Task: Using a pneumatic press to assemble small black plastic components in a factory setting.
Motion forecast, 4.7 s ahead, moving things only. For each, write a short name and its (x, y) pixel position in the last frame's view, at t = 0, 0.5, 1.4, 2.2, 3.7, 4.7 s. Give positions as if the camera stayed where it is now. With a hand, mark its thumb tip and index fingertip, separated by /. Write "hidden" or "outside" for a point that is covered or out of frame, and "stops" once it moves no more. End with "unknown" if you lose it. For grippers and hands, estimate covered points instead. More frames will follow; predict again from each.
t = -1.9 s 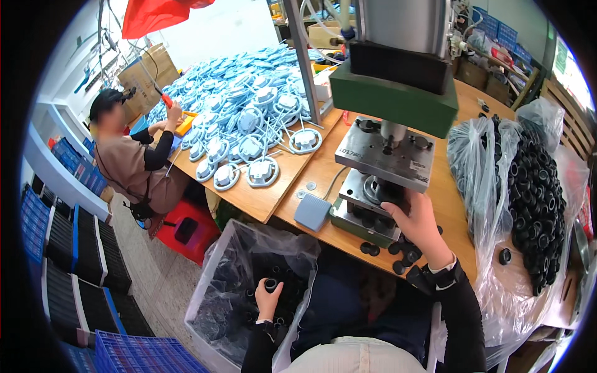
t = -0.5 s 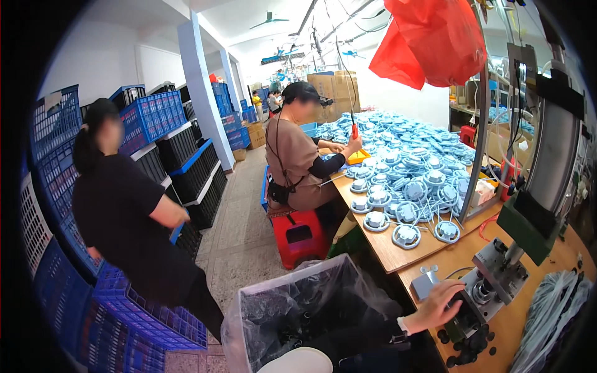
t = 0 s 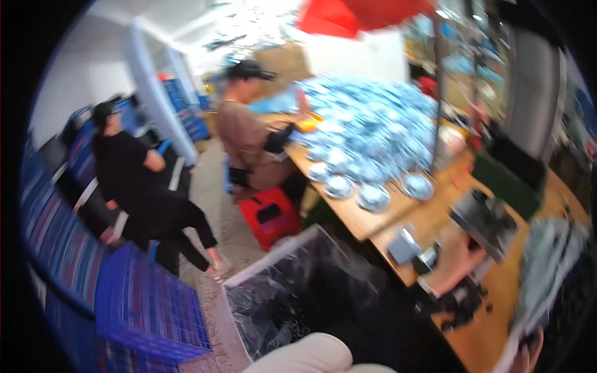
black plastic ring cap: (473, 244) (354, 288) hidden hidden hidden hidden
black plastic ring cap: hidden (466, 268) (438, 240) (439, 236) hidden hidden
black plastic ring cap: hidden hidden hidden (544, 317) (428, 244) (434, 242)
left hand: (481, 248)/(474, 228) (365, 290)/(358, 280) (401, 250)/(408, 237) (456, 236)/(451, 228) (391, 246)/(395, 233) (448, 249)/(444, 235)
right hand: (530, 337)/(539, 318) (461, 279)/(481, 259) (503, 317)/(523, 305) (540, 321)/(549, 314) (524, 338)/(531, 334) (540, 320)/(541, 305)

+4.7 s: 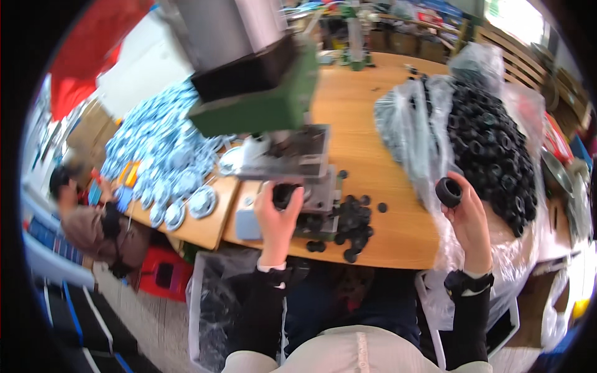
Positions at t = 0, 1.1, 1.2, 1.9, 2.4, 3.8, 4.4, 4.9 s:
black plastic ring cap: (449, 192) (284, 194) (284, 194) (276, 191) (244, 265) hidden hidden hidden
black plastic ring cap: hidden hidden hidden (470, 164) (322, 193) (273, 191) (242, 286) hidden
black plastic ring cap: hidden hidden hidden hidden hidden (499, 183) (316, 193) (299, 193)
left hand: (297, 193)/(284, 184) (261, 225)/(257, 210) (259, 223)/(257, 209) (298, 179)/(283, 174) (254, 261)/(237, 257) (292, 179)/(278, 173) (250, 281)/(236, 278) (270, 225)/(265, 209)
right hand: (460, 190)/(448, 175) (404, 206)/(420, 184) (429, 195)/(440, 181) (464, 161)/(469, 168) (322, 207)/(323, 178) (489, 186)/(501, 172) (318, 208)/(323, 179) (323, 218)/(340, 176)

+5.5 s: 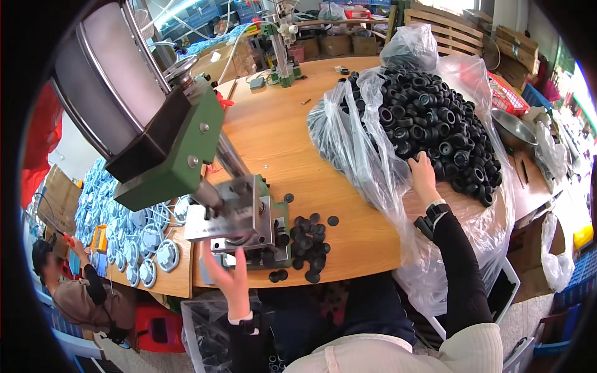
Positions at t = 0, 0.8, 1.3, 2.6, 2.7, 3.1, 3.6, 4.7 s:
black plastic ring cap: (237, 239) (221, 281) hidden hidden hidden hidden hidden hidden
black plastic ring cap: hidden (277, 233) (241, 221) (226, 233) (225, 234) (219, 321) hidden hidden
black plastic ring cap: hidden hidden hidden (417, 175) (394, 188) (253, 227) (245, 226) (222, 232)
left hand: (232, 249)/(211, 237) (235, 268)/(217, 267) (227, 307)/(212, 305) (238, 220)/(221, 216) (238, 225)/(220, 221) (225, 314)/(213, 314) (224, 286)/(210, 278) (230, 221)/(216, 216)
right hand: (413, 173)/(412, 163) (283, 248)/(286, 218) (241, 232)/(241, 208) (409, 185)/(414, 164) (391, 200)/(393, 175) (253, 242)/(258, 206) (240, 236)/(240, 212) (428, 176)/(433, 153)

